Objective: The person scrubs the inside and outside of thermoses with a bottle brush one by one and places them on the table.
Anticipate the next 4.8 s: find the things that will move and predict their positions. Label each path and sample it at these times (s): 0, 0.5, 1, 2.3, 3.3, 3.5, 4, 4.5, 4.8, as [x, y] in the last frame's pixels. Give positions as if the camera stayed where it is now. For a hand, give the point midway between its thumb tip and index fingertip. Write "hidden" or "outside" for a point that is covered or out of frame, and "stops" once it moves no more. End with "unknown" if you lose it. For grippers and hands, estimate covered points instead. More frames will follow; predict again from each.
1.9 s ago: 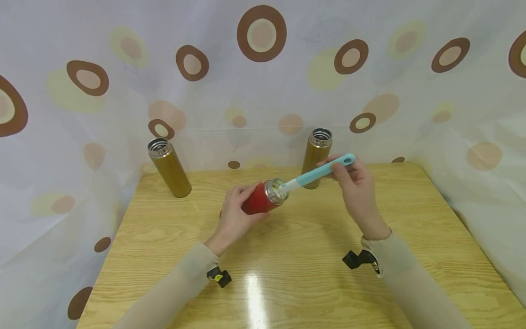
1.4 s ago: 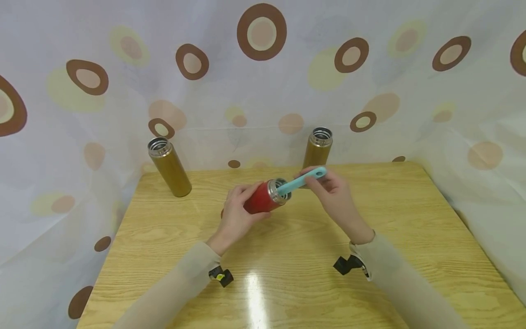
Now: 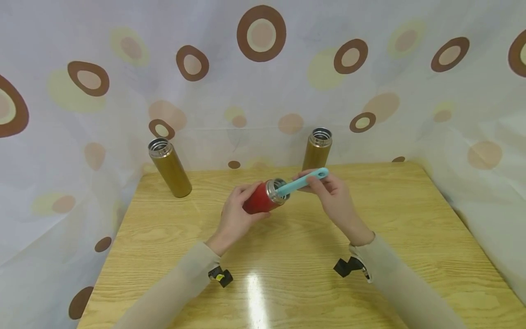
red thermos: [258, 198] [255, 198] [253, 198] [247, 200] [243, 195] [244, 194] [241, 191] [244, 194] [245, 197]
bottle brush with yellow sponge and teal handle: [281, 192] [298, 182] [306, 178] [325, 171] [335, 163] [336, 164] [337, 170] [338, 172] [337, 167]
left hand: [272, 197] [268, 196] [266, 196] [261, 197] [257, 193] [258, 192] [256, 188] [260, 190] [264, 194]
right hand: [309, 175] [332, 165] [341, 160] [364, 153] [379, 149] [377, 150] [379, 153] [382, 151] [385, 147]

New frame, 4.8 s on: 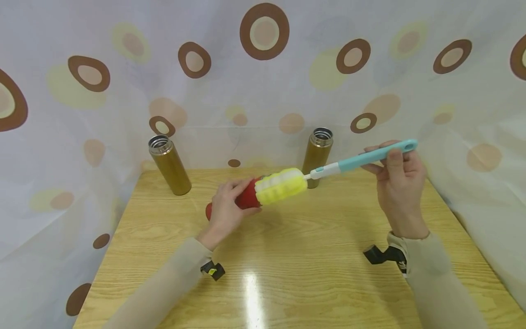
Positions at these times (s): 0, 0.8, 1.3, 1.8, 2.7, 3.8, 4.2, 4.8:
red thermos: [245, 196] [254, 198] [248, 192] [245, 187] [247, 189] [259, 191] [254, 185] [248, 180]
bottle brush with yellow sponge and teal handle: [338, 167] [340, 157] [341, 161] [341, 168] [342, 166] [351, 152] [351, 158] [353, 162]
left hand: [264, 193] [268, 195] [262, 188] [259, 185] [264, 186] [274, 189] [266, 182] [260, 177]
right hand: [387, 148] [388, 145] [385, 148] [383, 151] [390, 146] [400, 142] [397, 147] [402, 148]

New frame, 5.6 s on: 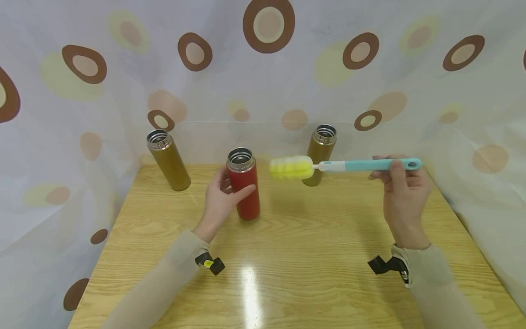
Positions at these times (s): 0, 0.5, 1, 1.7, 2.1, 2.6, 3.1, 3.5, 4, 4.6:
red thermos: [245, 186] [247, 185] [246, 184] [245, 180] stops
bottle brush with yellow sponge and teal handle: [345, 166] [326, 170] [319, 169] [303, 180] [297, 192] [296, 194] [303, 200] [297, 192] [300, 199] [300, 196]
right hand: [391, 160] [368, 175] [360, 181] [341, 196] [322, 209] [315, 215] [320, 218] [316, 212] [319, 219] [319, 218]

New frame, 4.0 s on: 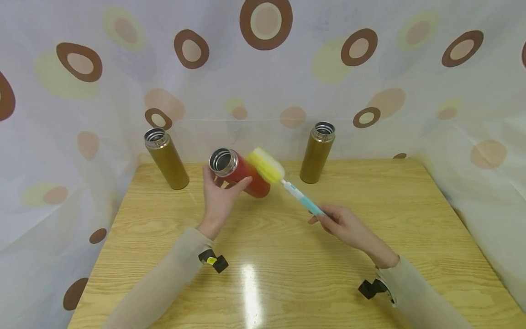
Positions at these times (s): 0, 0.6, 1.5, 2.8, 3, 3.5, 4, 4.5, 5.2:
right hand: [318, 217] [318, 215] [322, 217] [311, 229] [314, 232] [317, 225] stops

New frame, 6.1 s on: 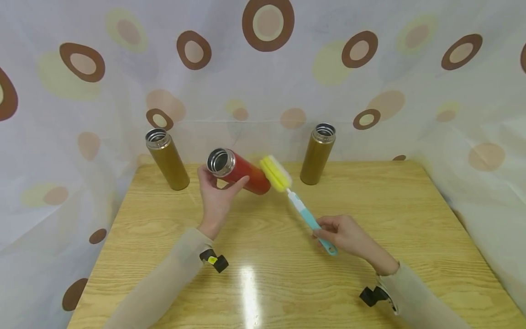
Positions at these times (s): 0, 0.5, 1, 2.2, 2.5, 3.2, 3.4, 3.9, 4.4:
red thermos: [241, 172] [247, 178] [239, 170] [237, 169] [232, 169] [232, 170] [233, 171] [234, 174] [228, 168]
bottle brush with yellow sponge and teal handle: [300, 208] [292, 207] [303, 207] [306, 206] [315, 201] [317, 199] [314, 199] [318, 198] [313, 204]
left hand: [241, 170] [248, 174] [238, 166] [235, 164] [228, 161] [227, 163] [230, 164] [231, 166] [225, 162]
right hand: [316, 228] [307, 229] [319, 227] [322, 223] [334, 216] [341, 204] [339, 204] [343, 200] [339, 204]

